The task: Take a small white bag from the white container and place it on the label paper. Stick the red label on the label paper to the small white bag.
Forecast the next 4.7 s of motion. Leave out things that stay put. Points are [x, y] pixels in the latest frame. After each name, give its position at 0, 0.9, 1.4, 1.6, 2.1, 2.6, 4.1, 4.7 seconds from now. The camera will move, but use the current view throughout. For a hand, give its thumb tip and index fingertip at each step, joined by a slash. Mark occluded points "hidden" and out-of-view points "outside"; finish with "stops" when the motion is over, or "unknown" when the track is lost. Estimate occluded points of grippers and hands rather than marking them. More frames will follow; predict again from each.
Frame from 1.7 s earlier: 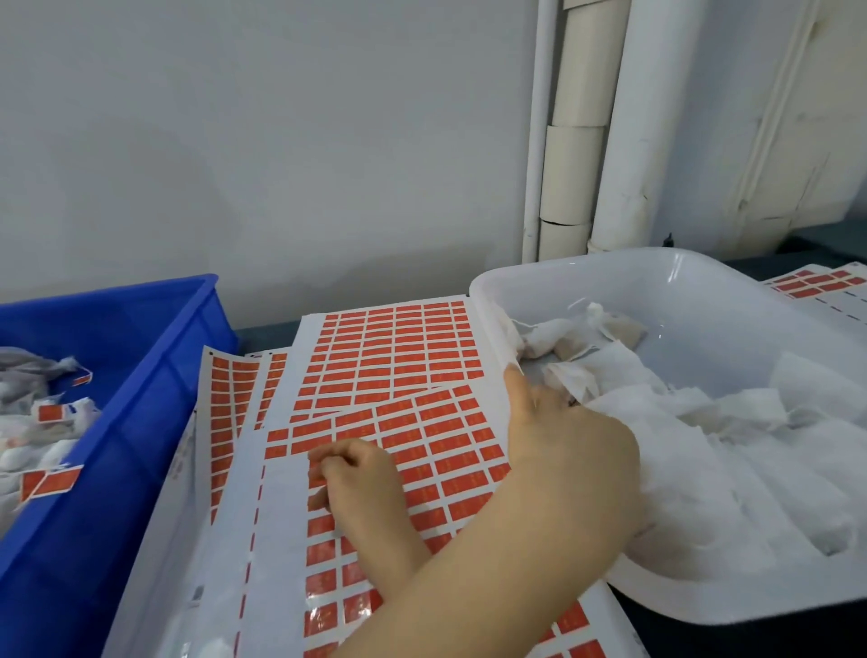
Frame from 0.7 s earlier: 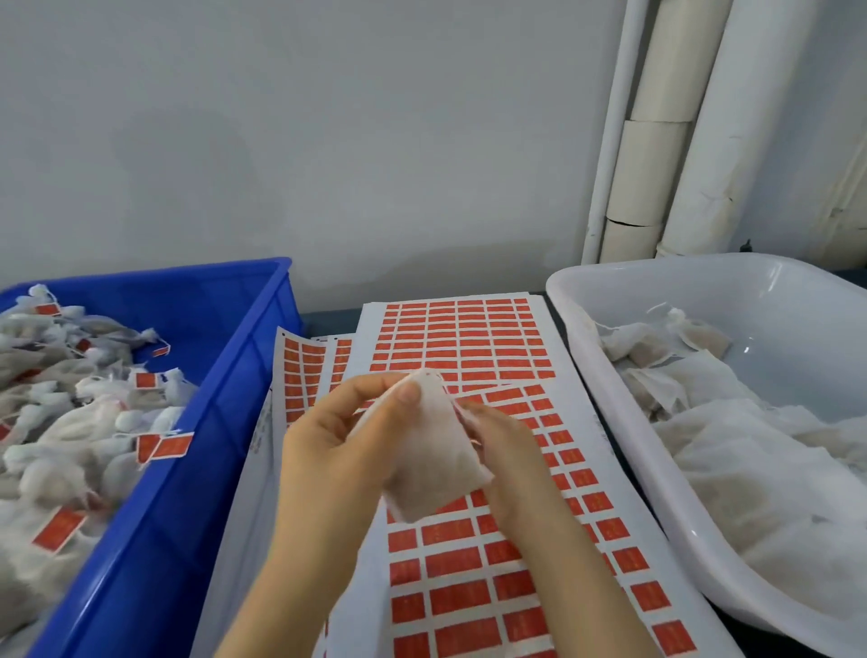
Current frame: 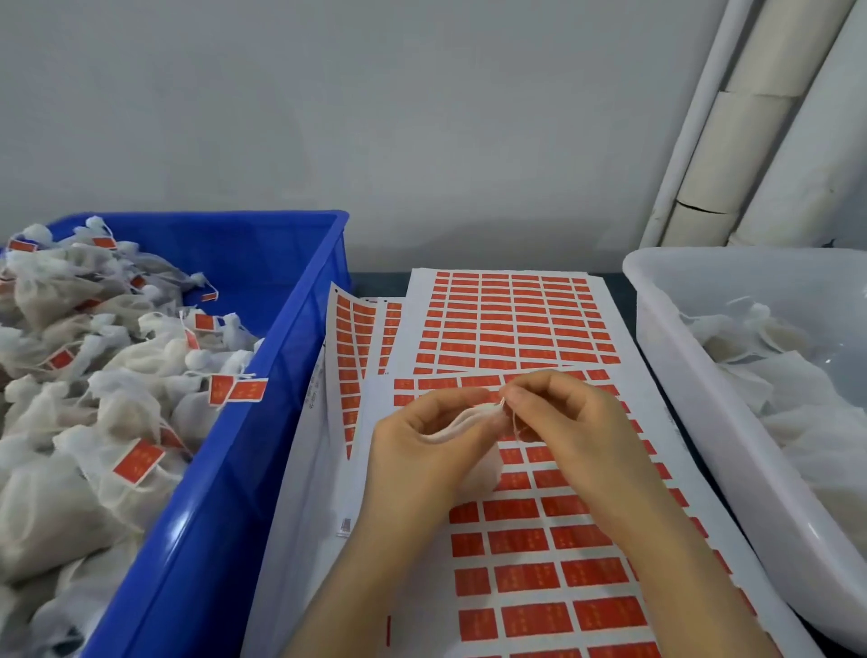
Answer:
small white drawstring bag: [474, 454] [459, 439] [463, 441] [457, 440] [461, 434] [465, 441] [473, 464] [445, 481]
left hand: [510, 408]/[494, 391] [490, 420]/[486, 422] [500, 410]/[503, 417] [495, 418]/[493, 418] [487, 408]/[478, 369] [492, 424]/[495, 419] [456, 432]/[476, 467] [446, 445]/[442, 453]
right hand: [504, 385]/[501, 390] [530, 370]/[518, 385] [531, 369]/[511, 385] [544, 364]/[531, 376] [478, 401]/[476, 388] [487, 398]/[484, 410] [468, 448]/[479, 458] [446, 472]/[445, 477]

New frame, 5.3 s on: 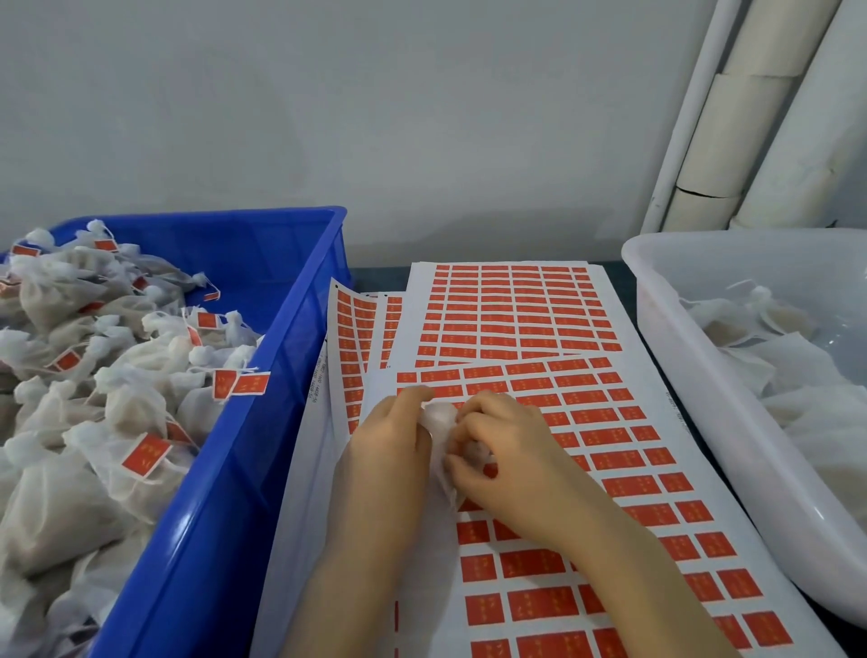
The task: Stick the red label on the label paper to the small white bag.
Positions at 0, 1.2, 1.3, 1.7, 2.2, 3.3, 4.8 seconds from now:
small white drawstring bag: [444, 448] [441, 433] [446, 439] [460, 444] [460, 468] [453, 473] [479, 476]
left hand: [434, 421]/[426, 381] [422, 395]/[427, 387] [425, 387]/[437, 380] [442, 392]/[457, 394] [459, 414]/[467, 418] [449, 388]/[470, 400] [488, 405]/[497, 382]
right hand: [436, 448]/[438, 446] [442, 431]/[451, 433] [444, 422]/[453, 428] [464, 400]/[456, 399] [471, 421]/[462, 407] [460, 409]/[463, 407] [502, 370]/[484, 381]

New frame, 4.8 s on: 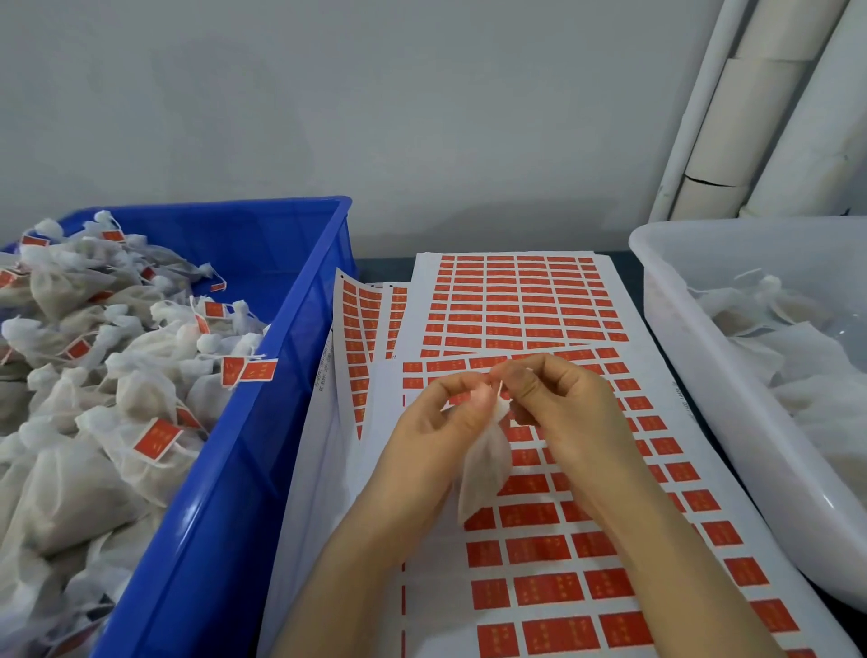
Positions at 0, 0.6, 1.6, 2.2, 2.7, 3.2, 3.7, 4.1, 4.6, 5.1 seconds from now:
small white drawstring bag: [485, 461] [499, 447] [494, 442] [432, 510] [410, 461] [409, 446] [410, 448] stops
partly used sheet of red labels: [547, 501] [547, 501] [547, 501] [547, 501] [546, 496] [545, 481] stops
left hand: [494, 390]/[503, 369] [521, 425]/[521, 389] [518, 431]/[523, 431] [444, 394]/[454, 413] [372, 359]/[379, 369] [396, 348]/[397, 351] [406, 347]/[410, 350] [412, 353]/[418, 355] [411, 354]/[422, 360] [412, 357]/[423, 361]
right hand: [508, 357]/[490, 369] [561, 337]/[559, 352] [553, 343]/[544, 360] [471, 385]/[473, 346] [439, 441]/[477, 358] [451, 389]/[457, 369] [413, 370]/[431, 367] [427, 378]/[422, 378] [425, 378]/[429, 368] [437, 380]/[428, 380]

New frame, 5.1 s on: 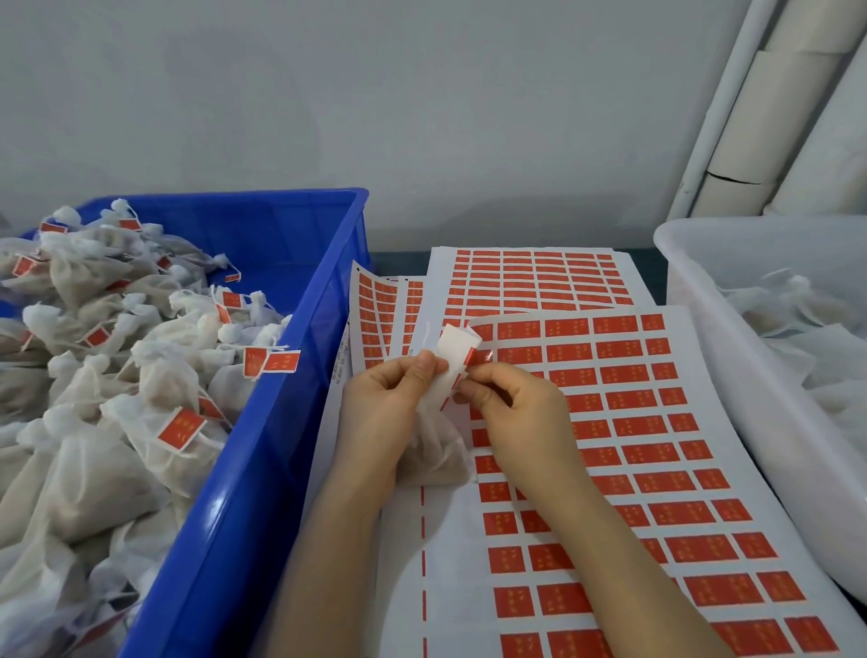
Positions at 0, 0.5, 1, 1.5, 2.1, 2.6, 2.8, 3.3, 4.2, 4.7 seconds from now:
small white drawstring bag: [436, 448] [434, 446] [430, 443] [428, 442] [430, 444] [456, 446] [474, 450] [485, 462] stops
red sticker label: [462, 383] [481, 376] [507, 378] [503, 391] [524, 351] [502, 335] [489, 341] [496, 345] [493, 348] [499, 342]
left hand: [437, 352]/[445, 356] [420, 343]/[425, 353] [413, 345]/[421, 356] [403, 346]/[411, 354] [402, 330]/[409, 319] [451, 330]/[461, 327] [471, 333]/[485, 331] [479, 344]/[502, 336] [480, 347]/[506, 338] [498, 344]/[512, 338]
right hand: [459, 376]/[451, 375] [486, 374]/[482, 370] [522, 377]/[513, 378] [506, 382]/[506, 394] [531, 345]/[523, 347] [514, 338]/[510, 317] [508, 344]/[505, 325] [500, 346]/[499, 323] [498, 342]/[502, 326] [499, 332]/[514, 322]

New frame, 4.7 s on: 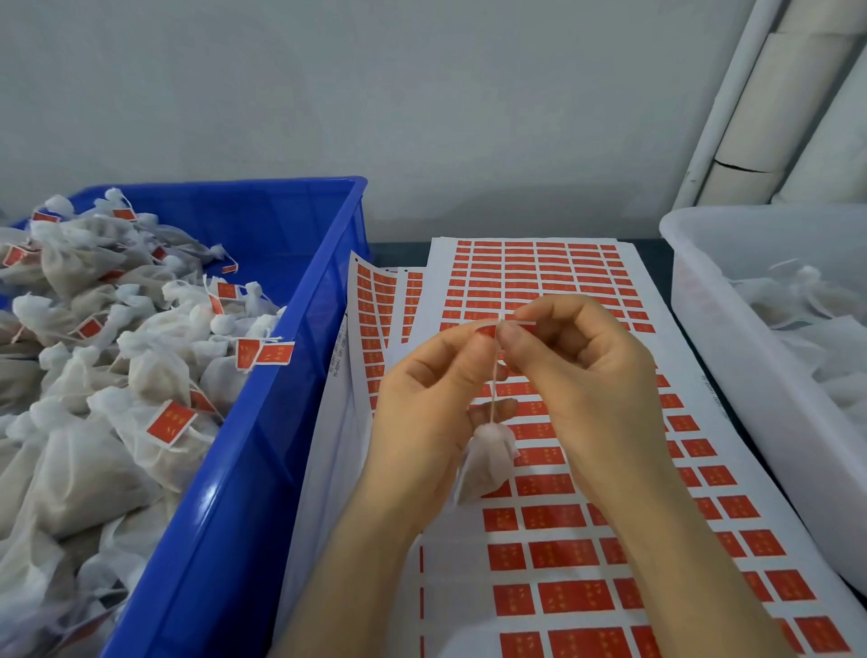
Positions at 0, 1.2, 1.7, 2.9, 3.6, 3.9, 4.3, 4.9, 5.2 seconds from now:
red sticker label: [499, 332] [492, 365] [503, 353] [488, 345] [474, 343] stops
left hand: [498, 335]/[513, 329] [510, 367]/[472, 313] [511, 359]/[459, 333] [486, 358]/[486, 333] [456, 342]/[469, 329] stops
right hand: [499, 323]/[515, 312] [493, 340]/[497, 346] [510, 327]/[509, 336] [491, 329]/[486, 322] [481, 343]/[486, 340] [481, 340]/[486, 339] [485, 336]/[489, 340] [488, 337]/[493, 342] [494, 326]/[496, 331]

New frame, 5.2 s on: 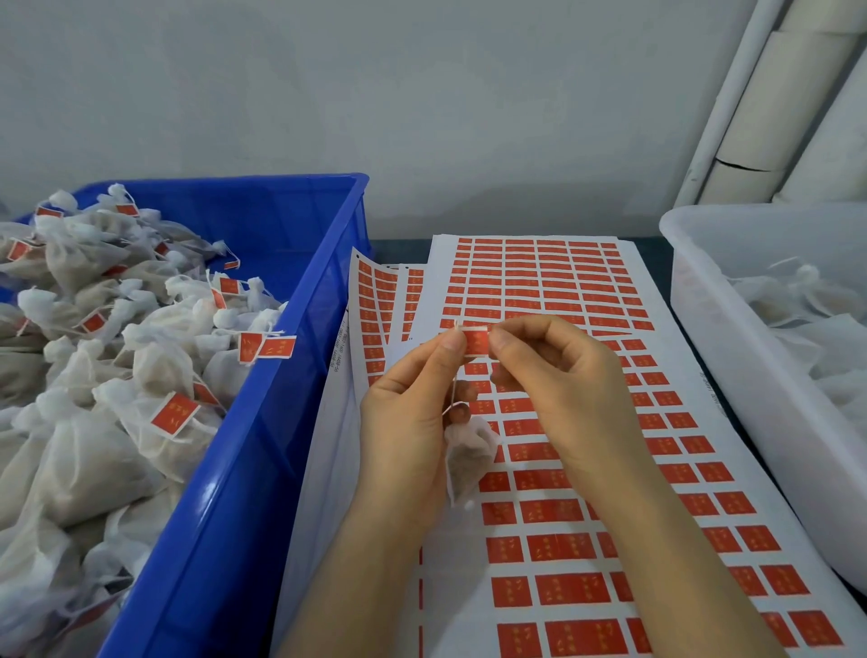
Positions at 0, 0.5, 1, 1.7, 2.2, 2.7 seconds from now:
small white drawstring bag: [469, 456] [472, 456] [471, 453] [475, 452] [471, 452] [450, 468]
red sticker label: [477, 342] [483, 346] [486, 345] [480, 344] [457, 353] [445, 339]
left hand: [455, 336]/[468, 330] [458, 337]/[480, 339] [469, 338]/[472, 335] [476, 338]/[478, 333] [450, 350]/[454, 355] [417, 324]/[429, 325]
right hand: [494, 321]/[495, 326] [491, 329]/[495, 334] [495, 326]/[498, 332] [482, 341]/[481, 340] [459, 351]/[458, 353] [424, 406]/[411, 384]

